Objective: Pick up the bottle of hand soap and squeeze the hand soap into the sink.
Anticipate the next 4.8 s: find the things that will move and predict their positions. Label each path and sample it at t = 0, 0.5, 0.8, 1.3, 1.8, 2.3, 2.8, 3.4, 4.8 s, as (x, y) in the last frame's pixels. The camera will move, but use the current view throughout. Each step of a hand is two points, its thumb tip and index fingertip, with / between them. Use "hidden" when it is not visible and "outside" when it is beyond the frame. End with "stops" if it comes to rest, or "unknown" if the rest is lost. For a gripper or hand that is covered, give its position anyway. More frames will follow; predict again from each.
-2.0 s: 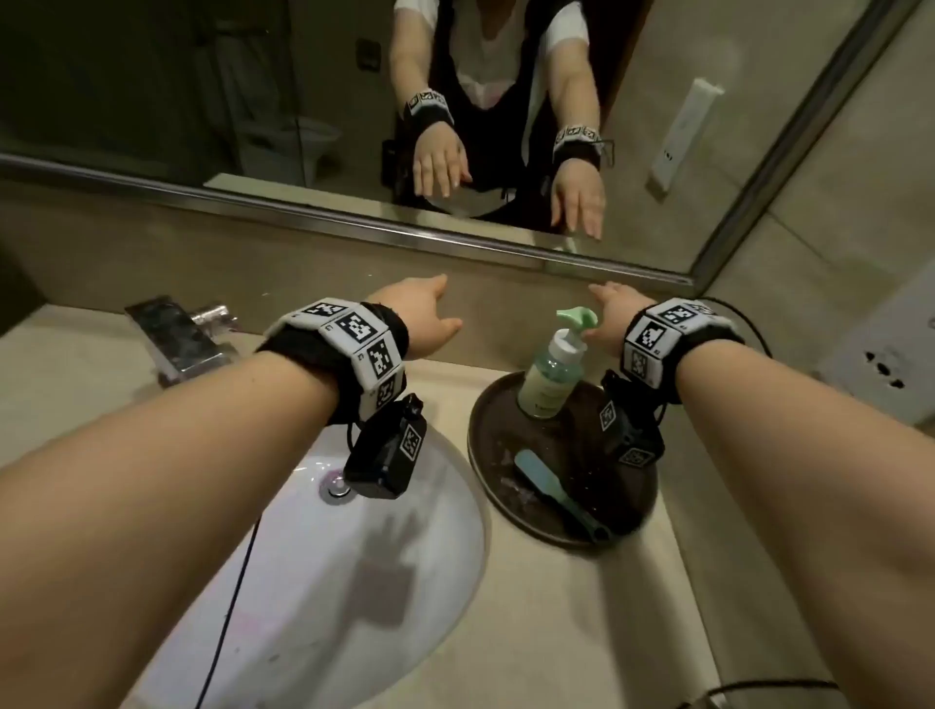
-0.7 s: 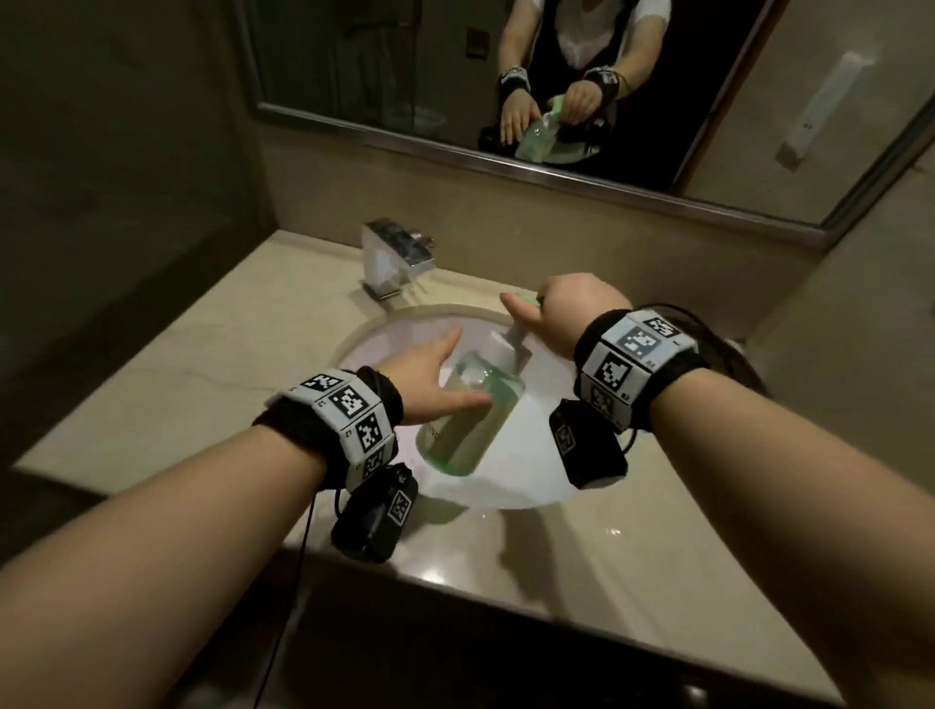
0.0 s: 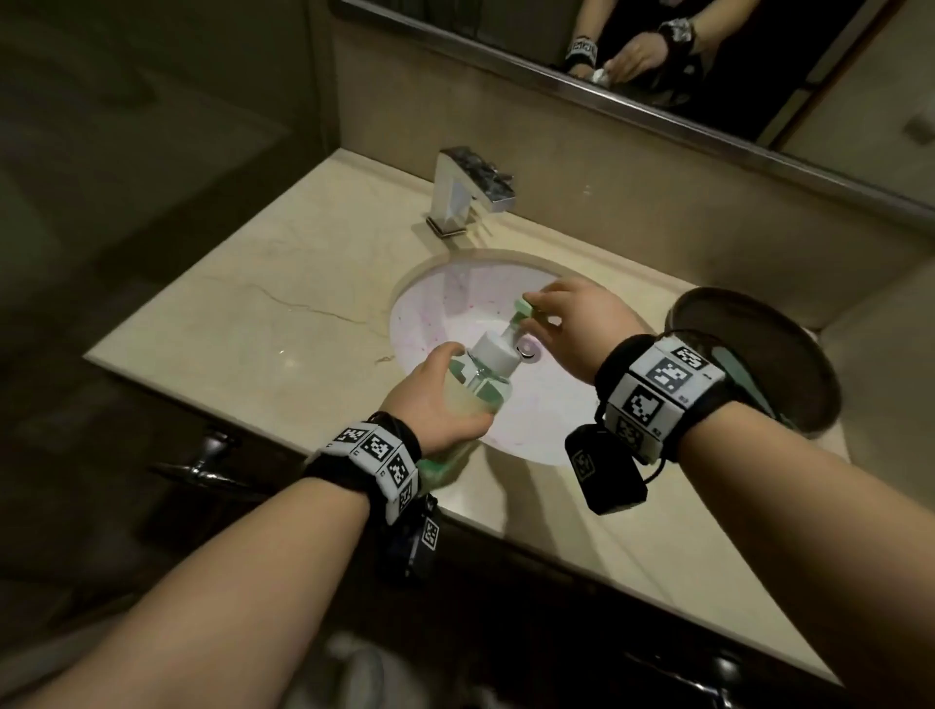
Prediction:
green pump bottle of hand soap: (476, 386) (467, 384) (457, 383) (509, 398) (512, 401) (500, 388) (470, 306) (429, 292) (402, 258)
left hand: (497, 416)/(465, 347) (489, 402)/(450, 342) (477, 399)/(437, 342) (530, 418)/(489, 362) (530, 420)/(495, 362) (520, 402)/(480, 351) (422, 284)/(417, 300) (377, 269)/(399, 294) (357, 234)/(380, 256)
right hand: (520, 310)/(522, 300) (513, 290)/(497, 278) (484, 295)/(472, 282) (552, 304)/(543, 295) (554, 322)/(544, 309) (537, 291)/(528, 283) (537, 235)/(539, 247) (498, 232)/(500, 240) (466, 218)/(468, 219)

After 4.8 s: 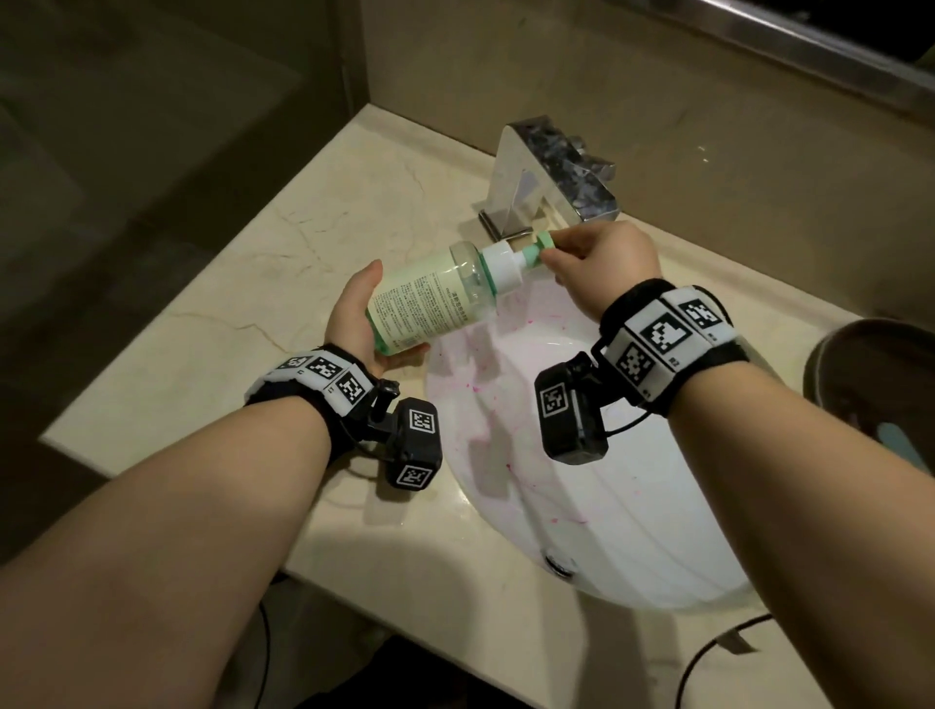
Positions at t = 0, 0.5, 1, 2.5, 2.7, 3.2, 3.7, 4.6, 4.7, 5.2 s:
green pump bottle of hand soap: (446, 292) (443, 315) (414, 402) (419, 449) (428, 435) (475, 308) (461, 270) (509, 324) (525, 329) (575, 342)
left hand: (384, 264)/(416, 294) (379, 284)/(410, 318) (332, 389)/(394, 413) (337, 427)/(373, 447) (344, 408)/(389, 427) (412, 272)/(427, 295) (408, 237)/(423, 260) (466, 290)/(455, 306) (477, 293)/(475, 316) (513, 316)/(557, 343)
right hand: (541, 246)/(542, 240) (549, 261)/(544, 258) (512, 316)/(515, 297) (531, 399)/(534, 376) (556, 382)/(549, 363) (591, 287)/(581, 262) (564, 248)/(553, 255) (613, 315)/(606, 292) (630, 312)/(620, 292) (710, 286)/(687, 268)

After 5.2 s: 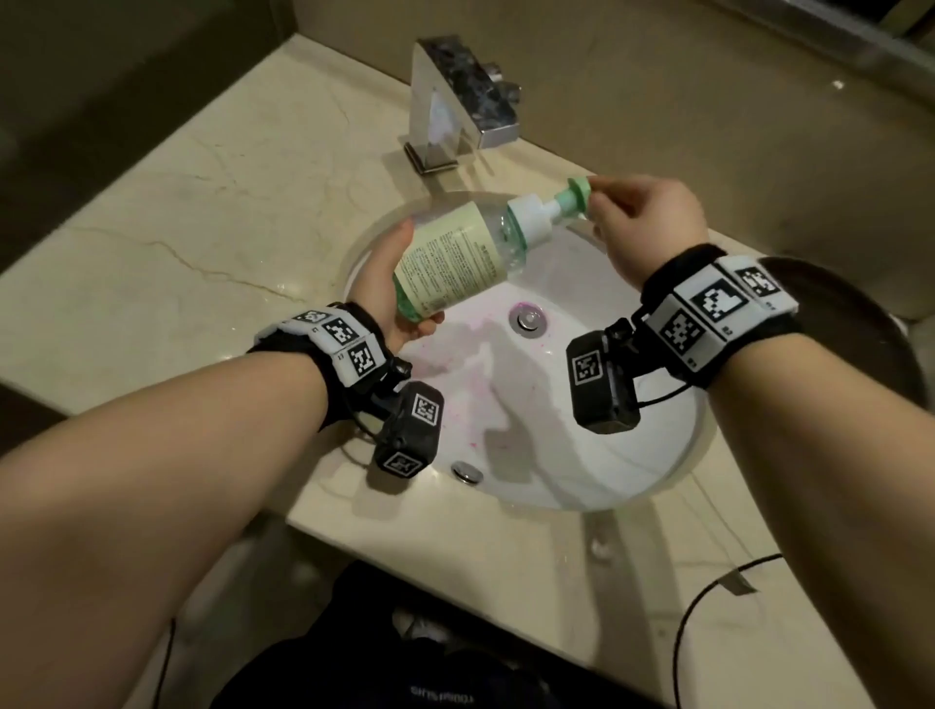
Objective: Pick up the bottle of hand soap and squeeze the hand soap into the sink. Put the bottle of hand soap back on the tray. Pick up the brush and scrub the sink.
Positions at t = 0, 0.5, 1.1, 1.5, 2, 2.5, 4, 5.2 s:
green pump bottle of hand soap: (472, 250) (487, 248) (612, 232) (704, 245) (854, 263) (857, 279) (831, 307) (831, 307)
teal scrub brush: (797, 398) (797, 398) (797, 398) (797, 398) (797, 398) (797, 398) (785, 392) (521, 321)
left hand: (410, 222)/(454, 250) (434, 222)/(479, 262) (594, 214)/(632, 274) (778, 280)/(700, 277) (748, 316)/(717, 281) (801, 286)/(769, 237) (782, 310)/(741, 256) (403, 227)/(365, 187)
right hand: (592, 190)/(577, 178) (628, 205)/(614, 192) (852, 140)/(821, 186) outside outside outside (811, 409)/(807, 398) (533, 321)/(526, 328)

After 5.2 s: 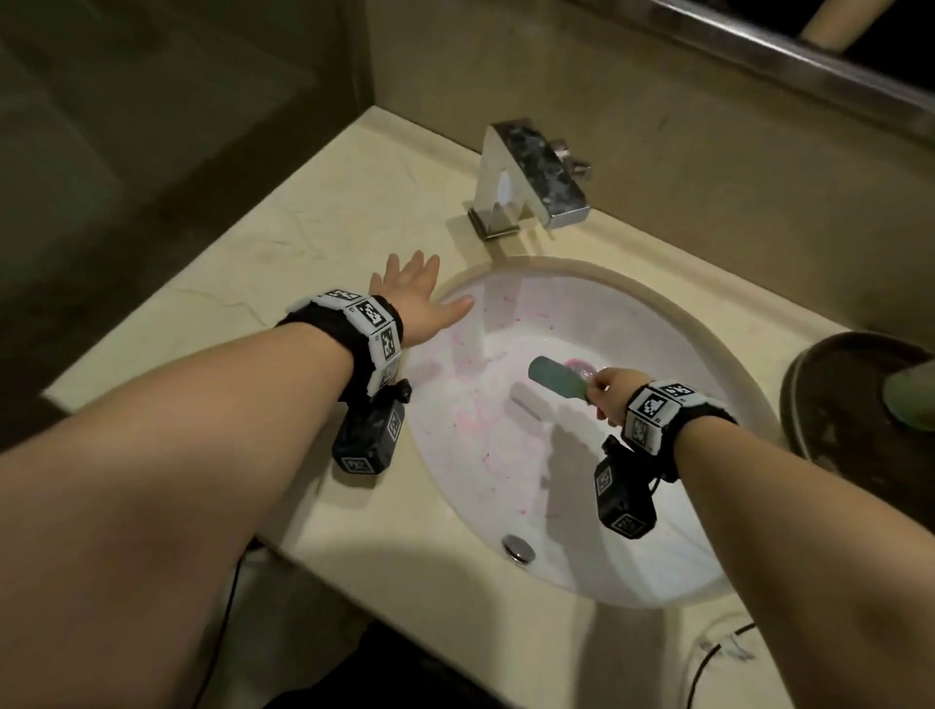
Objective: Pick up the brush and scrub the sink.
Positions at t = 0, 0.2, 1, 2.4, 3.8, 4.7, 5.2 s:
teal scrub brush: (576, 386) (587, 380) (600, 386) (579, 385) (576, 378) (563, 380) (557, 380)
left hand: (467, 300)/(432, 257) (477, 310)/(452, 246) (503, 309)/(498, 250) (496, 321)/(502, 247) stops
right hand: (590, 389)/(582, 396) (599, 398)/(602, 411) (595, 413)/(603, 410) (587, 399)/(594, 401) (564, 403)/(580, 403) unknown

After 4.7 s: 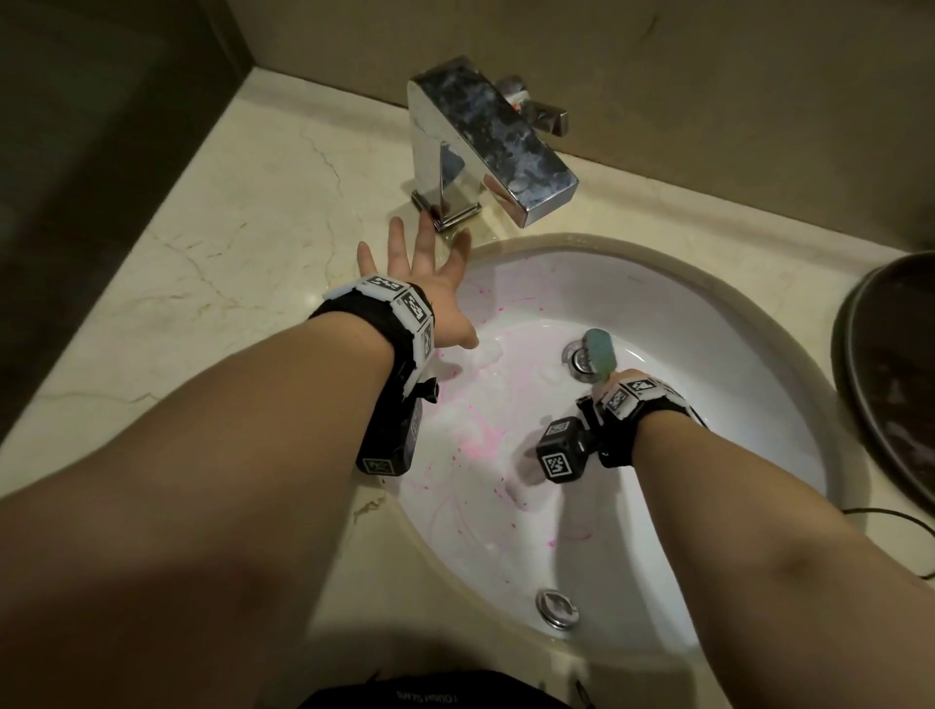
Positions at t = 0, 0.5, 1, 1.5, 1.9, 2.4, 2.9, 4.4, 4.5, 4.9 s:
teal scrub brush: (567, 372) (560, 375) (561, 364) (558, 364) (513, 380) (562, 378) (604, 424) hidden (532, 424) (539, 449)
left hand: (474, 339)/(463, 235) (474, 338)/(461, 235) (476, 339)/(463, 235) (473, 337)/(464, 236) (474, 338)/(463, 235) (464, 364)/(429, 251) (489, 503)/(423, 366) (484, 529)/(391, 444) (484, 529)/(391, 444) (493, 528)/(396, 440)

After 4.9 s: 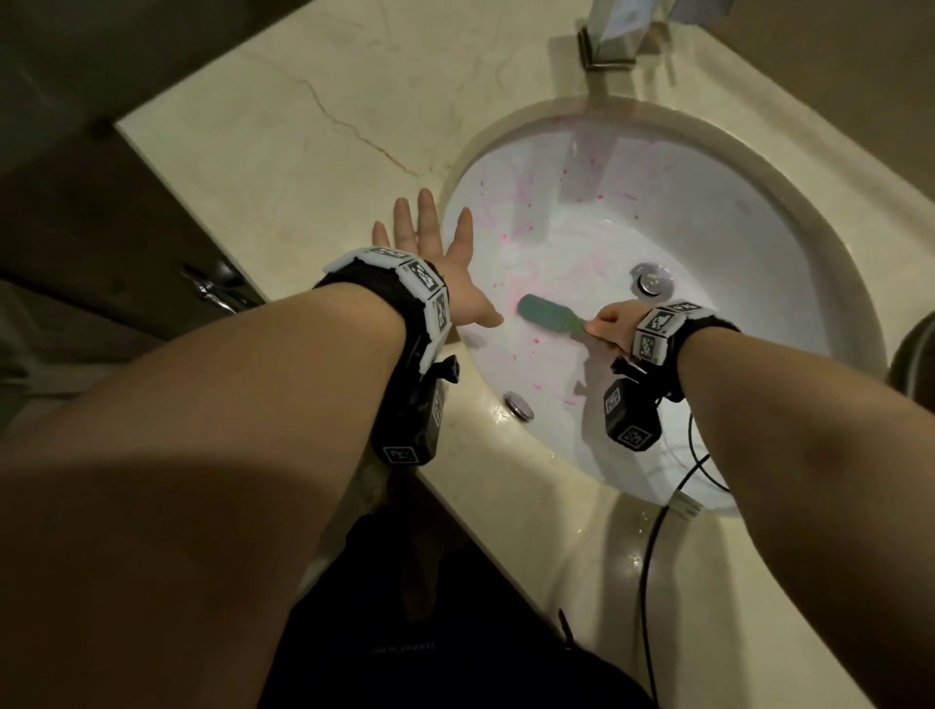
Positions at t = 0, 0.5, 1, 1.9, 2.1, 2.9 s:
teal scrub brush: (568, 323) (559, 279) (555, 292) (571, 282) (542, 301) (568, 288)
left hand: (502, 317)/(463, 208) (502, 284)/(450, 179) (484, 303)/(462, 199) (484, 311)/(483, 253) stops
right hand: (585, 324)/(594, 340) (576, 304)/(579, 291) (571, 296)/(579, 306) (590, 302)/(592, 297) (555, 302)/(570, 326) (585, 311)/(594, 314)

